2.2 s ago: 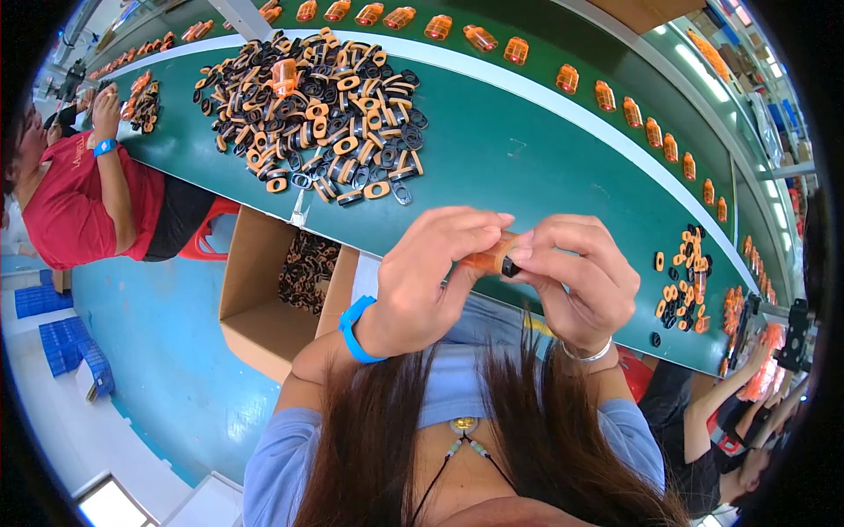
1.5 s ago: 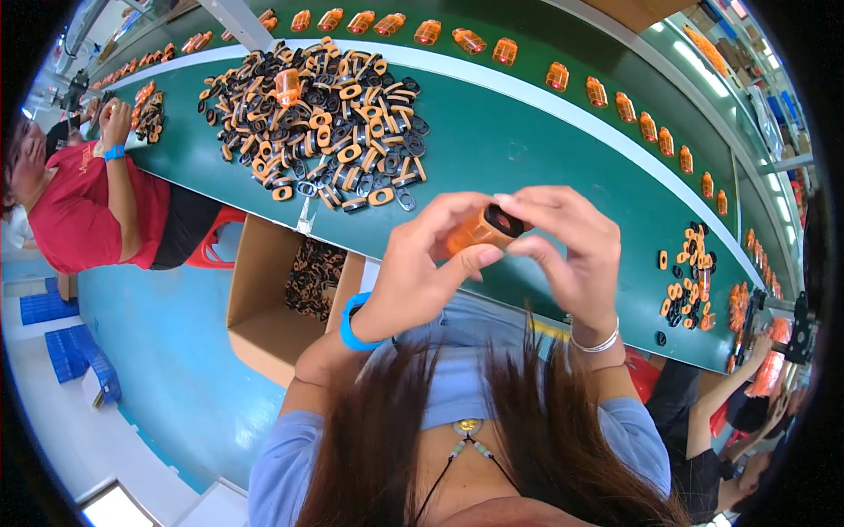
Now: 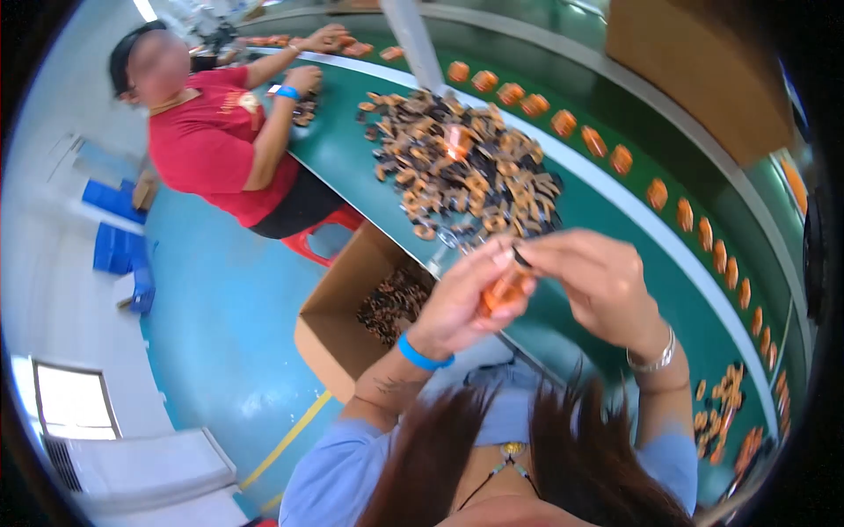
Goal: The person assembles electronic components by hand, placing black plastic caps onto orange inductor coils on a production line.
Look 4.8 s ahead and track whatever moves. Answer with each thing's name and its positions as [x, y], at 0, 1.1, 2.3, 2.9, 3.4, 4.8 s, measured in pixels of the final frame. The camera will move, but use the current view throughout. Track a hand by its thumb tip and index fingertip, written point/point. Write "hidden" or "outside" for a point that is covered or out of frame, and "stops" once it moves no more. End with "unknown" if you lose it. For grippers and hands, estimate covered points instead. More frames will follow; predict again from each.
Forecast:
translucent orange housing: [504, 286] [403, 168] [428, 135] [435, 133] [439, 139] [415, 159]
black and orange oval cap: [521, 257] [413, 149] [434, 121] [442, 120] [446, 127] [425, 134]
left hand: [503, 247]/[519, 248] [404, 148]/[429, 148] [413, 122]/[444, 124] [426, 111]/[449, 117] [432, 119]/[447, 126] [409, 133]/[439, 128]
right hand: [556, 269]/[531, 253] [431, 148]/[408, 131] [444, 120]/[431, 111] [455, 116]/[443, 109] [458, 125]/[453, 118] [433, 130]/[429, 123]

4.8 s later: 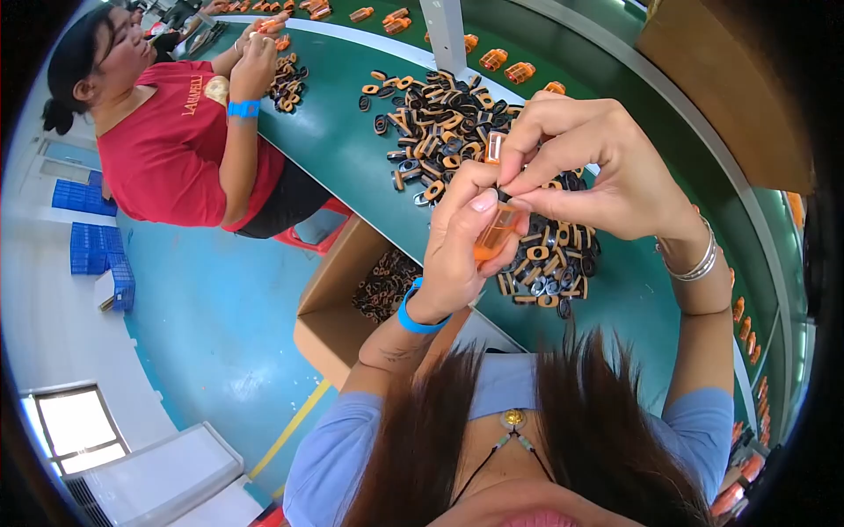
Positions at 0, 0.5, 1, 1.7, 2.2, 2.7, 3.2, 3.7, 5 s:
translucent orange housing: [494, 232] [500, 314] [563, 315] [593, 239] [583, 249] [463, 209] [625, 129] [634, 130] [685, 155]
black and orange oval cap: [506, 198] [527, 274] [589, 275] [608, 212] [597, 222] [626, 163] [637, 137] [642, 122] [696, 147]
translucent orange housing: [554, 90] [554, 90] [554, 90] [554, 90] [554, 90] [554, 90] [554, 90] [554, 90] [557, 222]
left hand: [482, 189]/[513, 177] [480, 223]/[528, 219] [512, 194]/[573, 217] [588, 218]/[541, 142] [557, 226]/[520, 165] [466, 205]/[433, 173] [620, 141]/[612, 112] [612, 140]/[606, 120] [562, 231]/[542, 184]
right hand: [527, 202]/[522, 192] [555, 271]/[533, 251] [612, 283]/[582, 254] unknown

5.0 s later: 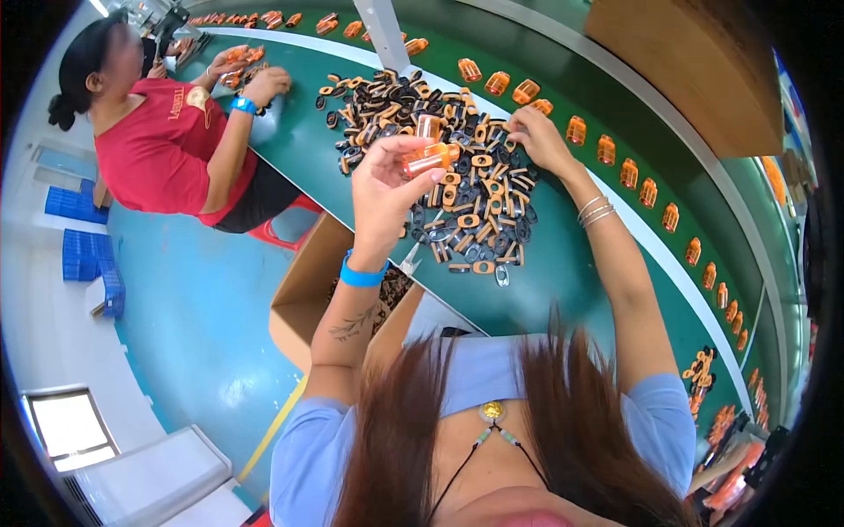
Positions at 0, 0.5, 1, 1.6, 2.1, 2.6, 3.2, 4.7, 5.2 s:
translucent orange housing: [429, 159] [443, 208] [443, 247] [399, 200] [427, 192] [449, 190] [460, 191] [414, 250] [400, 276]
black and orange oval cap: hidden hidden [592, 271] [521, 207] [510, 187] [500, 189] [514, 183] [491, 271] [427, 279]
left hand: [444, 170]/[423, 138] [462, 218]/[467, 184] [459, 266]/[467, 231] [424, 211]/[417, 166] [454, 214]/[445, 157] [468, 205]/[476, 160] [477, 215]/[484, 162] [439, 267]/[443, 218] [428, 290]/[442, 241]
right hand: [516, 135]/[519, 127] [590, 265]/[595, 268] [585, 276]/[598, 264] [543, 209]/[510, 182] [533, 184]/[486, 153] [493, 215]/[497, 168] [519, 200]/[512, 163] [505, 283]/[505, 247] [437, 292]/[418, 250]

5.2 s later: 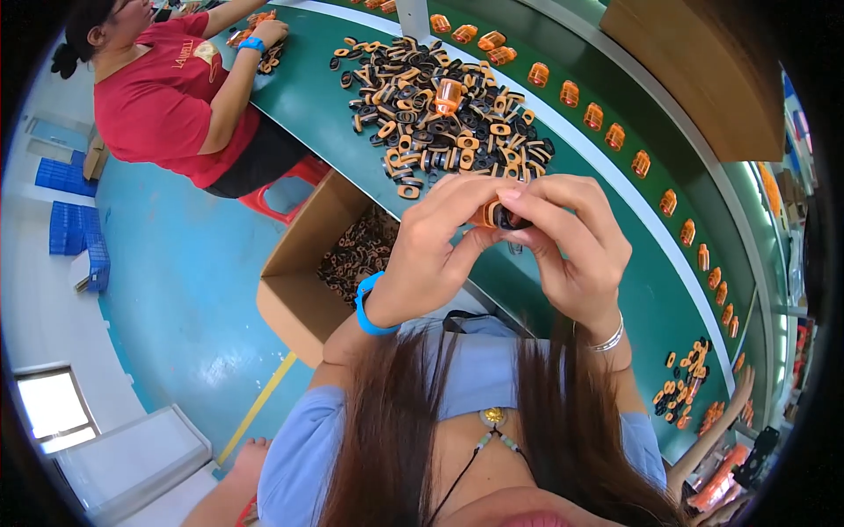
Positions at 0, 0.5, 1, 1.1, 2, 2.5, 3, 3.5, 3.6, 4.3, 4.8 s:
translucent orange housing: [485, 215] [495, 237] [523, 293] [525, 296] [477, 222] [500, 217] [536, 280] [559, 297] [560, 300] [556, 298] [558, 320]
black and orange oval cap: [512, 216] [529, 241] [546, 293] [547, 296] [494, 203] [519, 193] [558, 262] [575, 274] [576, 277] [577, 291] [573, 318]
left hand: [493, 229]/[513, 189] [509, 258]/[518, 216] [519, 298]/[537, 268] [514, 302]/[535, 273] [485, 231]/[485, 199] [506, 208]/[514, 210] [527, 227]/[556, 256] [564, 256]/[574, 263] [566, 260]/[574, 266] [577, 306]/[578, 287] [565, 336]/[560, 307]
right hand: [512, 228]/[514, 193] [526, 257]/[536, 220] [541, 304]/[558, 279] [541, 308]/[557, 283] [518, 217]/[492, 192] [534, 218]/[519, 179] [575, 283]/[566, 254] [595, 290]/[593, 277] [595, 292]/[593, 279] [614, 249]/[582, 228] [554, 255]/[519, 254]

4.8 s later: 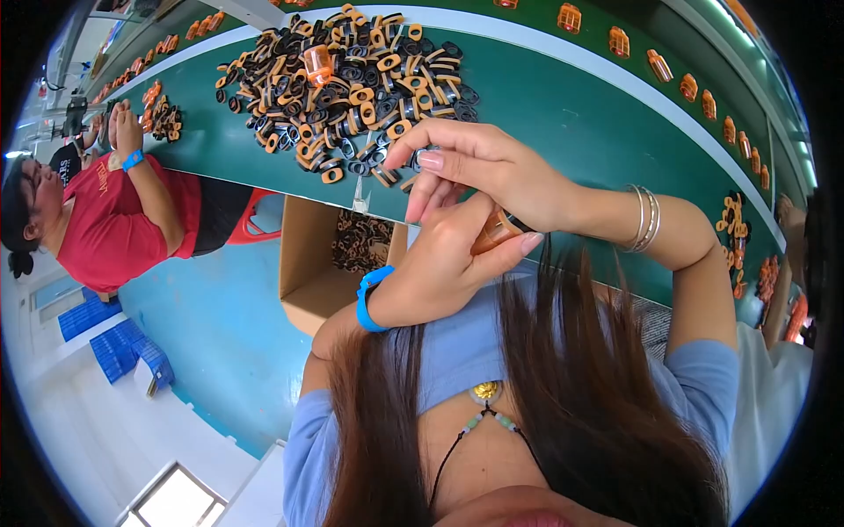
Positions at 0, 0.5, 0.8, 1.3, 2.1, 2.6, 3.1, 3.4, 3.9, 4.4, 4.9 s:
translucent orange housing: [494, 231] [506, 191] [530, 101] [539, 114] [511, 142] [519, 187] [517, 203] [521, 176] [493, 20] [472, 2] outside
black and orange oval cap: [516, 219] [526, 128] [528, 86] [553, 103] [533, 128] [544, 181] [539, 167] [536, 158] [501, 1] outside outside
translucent orange housing: outside outside outside outside outside outside outside outside outside outside [391, 112]
left hand: [525, 245]/[507, 212] [523, 196]/[517, 196] [532, 122]/[528, 85] [557, 129]/[542, 86] [521, 141]/[541, 123] [537, 203]/[538, 186] [536, 220]/[532, 201] [516, 175]/[535, 160] [456, 101]/[430, 60] [391, 99]/[388, 72] [431, 134]/[397, 88]
right hand: [421, 154]/[394, 176] [460, 119]/[441, 126] [582, 85]/[559, 70] [561, 127]/[552, 95] [544, 153]/[521, 90] [481, 109]/[450, 132] [479, 139]/[458, 161] [517, 69]/[473, 77] [509, 8]/[500, 1] outside [429, 124]/[399, 119]

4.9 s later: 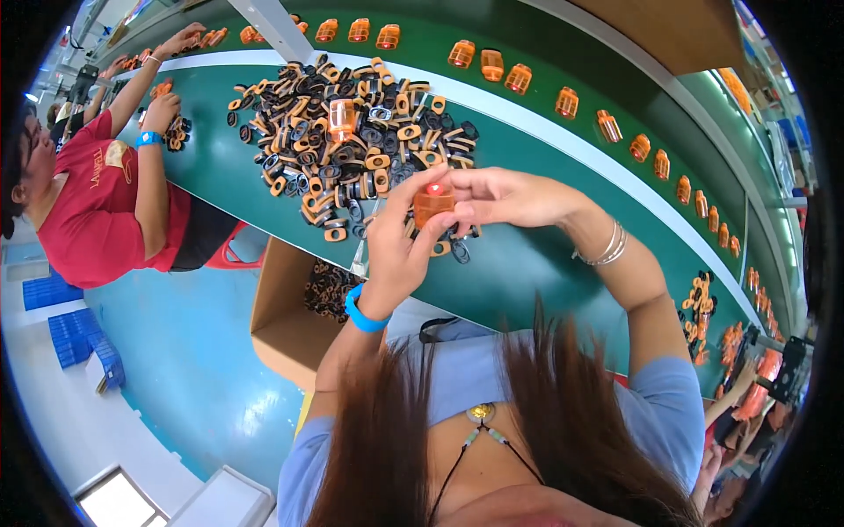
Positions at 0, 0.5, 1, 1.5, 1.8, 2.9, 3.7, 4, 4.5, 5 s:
translucent orange housing: [434, 206] [426, 254] [498, 279] [484, 276] [499, 278] [512, 284] [529, 301] [527, 291] [514, 299] [522, 325]
black and orange oval cap: hidden [508, 150] [558, 242] [562, 244] [561, 257] [551, 285] [550, 299] [552, 300] [546, 313] [540, 326]
left hand: [450, 218]/[428, 168] [443, 267]/[420, 234] [511, 297]/[508, 259] [501, 297]/[495, 259] [513, 297]/[510, 260] [525, 296]/[527, 263] [526, 305]/[542, 275] [525, 301]/[537, 273] [510, 300]/[531, 270] [515, 322]/[537, 296]
right hand: [453, 211]/[421, 196] [510, 166]/[501, 124] [572, 252]/[557, 230] [554, 254]/[557, 225] [574, 255]/[548, 237] [548, 298]/[556, 268] [554, 307]/[562, 287] [557, 321]/[573, 300] [541, 318]/[546, 300] [542, 330]/[546, 322]

